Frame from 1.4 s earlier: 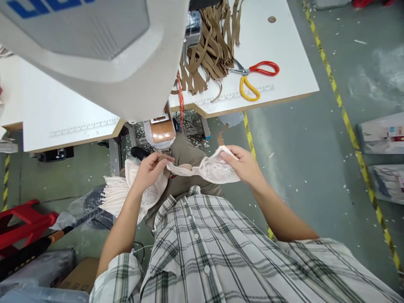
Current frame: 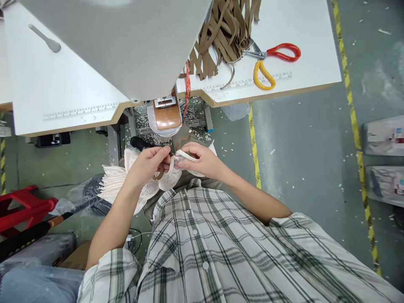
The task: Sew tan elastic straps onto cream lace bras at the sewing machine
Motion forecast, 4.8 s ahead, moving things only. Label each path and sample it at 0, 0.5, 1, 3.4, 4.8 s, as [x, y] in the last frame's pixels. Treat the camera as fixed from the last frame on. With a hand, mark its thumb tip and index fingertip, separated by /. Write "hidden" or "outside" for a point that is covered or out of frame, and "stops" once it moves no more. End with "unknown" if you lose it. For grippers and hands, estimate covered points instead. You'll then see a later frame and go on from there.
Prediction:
cream lace bra: [175, 168] [175, 167] [176, 166] [232, 122] [232, 122]
cream lace bra: [136, 175] [136, 175] [136, 175] [205, 213] [210, 158]
left hand: [173, 147]/[169, 163] [172, 148]/[166, 158] [171, 145]/[162, 156] unknown
right hand: [178, 164]/[178, 157] [176, 162]/[178, 161] [176, 161]/[177, 158] [207, 233]/[199, 220] [220, 104]/[211, 105]

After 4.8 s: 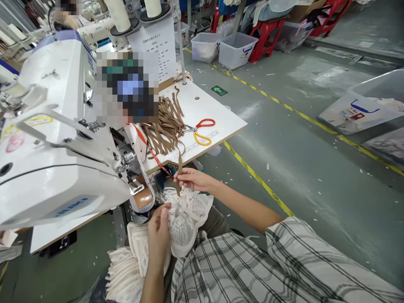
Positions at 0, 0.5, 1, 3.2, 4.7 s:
cream lace bra: [186, 219] [176, 232] [154, 212] [149, 216] [151, 215]
tan elastic strap: [179, 170] [174, 194] [147, 193] hidden hidden
left hand: [165, 207]/[171, 205] [175, 215]/[181, 219] [139, 212]/[141, 201] [139, 206]/[144, 200] [133, 212]/[135, 205]
right hand: [177, 178]/[174, 178] [173, 201]/[171, 202] [145, 186]/[149, 186] [140, 180]/[142, 182] [138, 181]/[137, 181]

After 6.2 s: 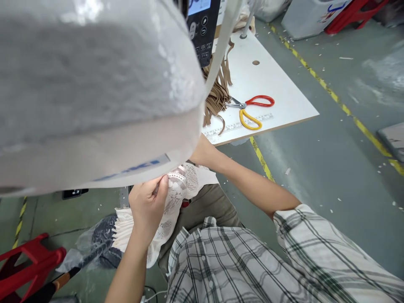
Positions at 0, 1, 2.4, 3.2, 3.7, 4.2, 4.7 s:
cream lace bra: [180, 189] [182, 188] [176, 191] [178, 202] [181, 203] [189, 214] [182, 218]
tan elastic strap: hidden hidden hidden [195, 224] [193, 221] [184, 184] [160, 204]
left hand: [164, 178]/[167, 172] [164, 178]/[167, 172] [157, 179]/[162, 174] [159, 205]/[158, 217] [168, 208]/[171, 204] [177, 217]/[180, 216] [154, 219]/[157, 214]
right hand: [173, 144]/[174, 146] [174, 146]/[172, 146] [167, 147]/[168, 148] [191, 244]/[180, 237] [189, 235]/[183, 230] [190, 190]/[188, 176] [195, 189]/[204, 187]

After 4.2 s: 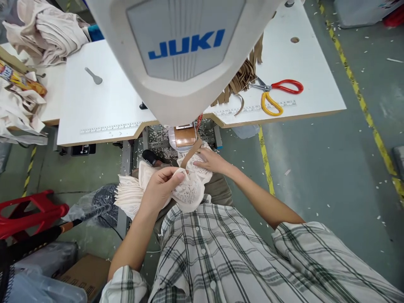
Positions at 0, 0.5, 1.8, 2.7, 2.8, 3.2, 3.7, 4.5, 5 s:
cream lace bra: [191, 181] [184, 183] [198, 179] [202, 193] [202, 190] [202, 177] [195, 162] stops
tan elastic strap: [191, 154] [167, 164] hidden hidden hidden hidden hidden hidden hidden
tan elastic strap: hidden hidden hidden [203, 140] [205, 151] [203, 154] [193, 129] hidden hidden
left hand: [184, 173]/[186, 175] [161, 174]/[163, 173] [183, 160]/[182, 166] [198, 173]/[194, 185] [195, 171]/[190, 185] [198, 172]/[193, 182] [182, 151]/[186, 145] [187, 141]/[191, 139] [186, 137]/[186, 138]
right hand: [194, 163]/[194, 152] [199, 162]/[208, 163] unknown

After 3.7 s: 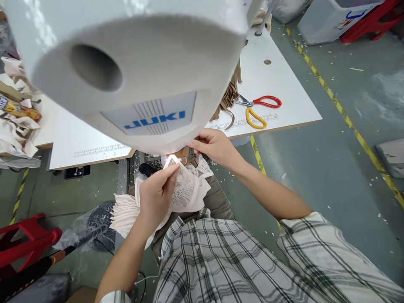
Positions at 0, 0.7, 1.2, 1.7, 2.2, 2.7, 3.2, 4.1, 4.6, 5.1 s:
cream lace bra: [188, 185] [186, 181] [188, 180] [188, 179] [190, 178] [196, 177] [197, 178] [200, 185] [219, 195] [219, 195]
tan elastic strap: [184, 152] hidden hidden hidden hidden hidden hidden [178, 136] [197, 157] [194, 160]
left hand: [174, 175]/[178, 167] [178, 165]/[183, 162] [177, 161]/[178, 160] [177, 160]/[178, 160] [178, 160]/[178, 160] [177, 162]/[178, 160] [173, 164]/[176, 162] [169, 165]/[168, 162] [210, 189]/[212, 181] [195, 192]/[194, 183]
right hand: [186, 142]/[192, 148] [177, 137]/[185, 140] [180, 137]/[185, 139] [179, 135]/[188, 136] [179, 136]/[187, 136] [178, 135]/[181, 136] [177, 135]/[181, 136] [173, 132]/[172, 131] [223, 61]/[225, 68] unknown

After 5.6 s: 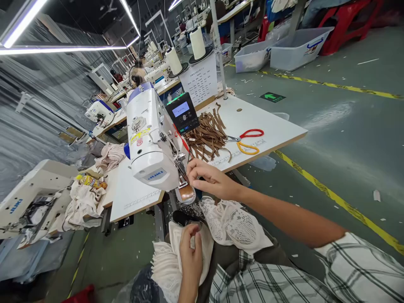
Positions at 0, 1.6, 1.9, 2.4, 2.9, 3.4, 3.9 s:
small snips on red cord: hidden [296, 189] [246, 191] [204, 206] [211, 205] [206, 192] [192, 187]
left hand: [195, 232]/[198, 227] [187, 198]/[189, 194] [189, 197]/[190, 193] [195, 204]/[196, 202] [178, 189]/[180, 195] [179, 187]/[180, 194] [180, 186]/[181, 191]
right hand: [193, 182]/[195, 187] [283, 171]/[281, 174] [244, 182]/[239, 189] [201, 193]/[203, 207] [208, 190]/[203, 202] [198, 188]/[199, 191] [183, 185]/[185, 185]

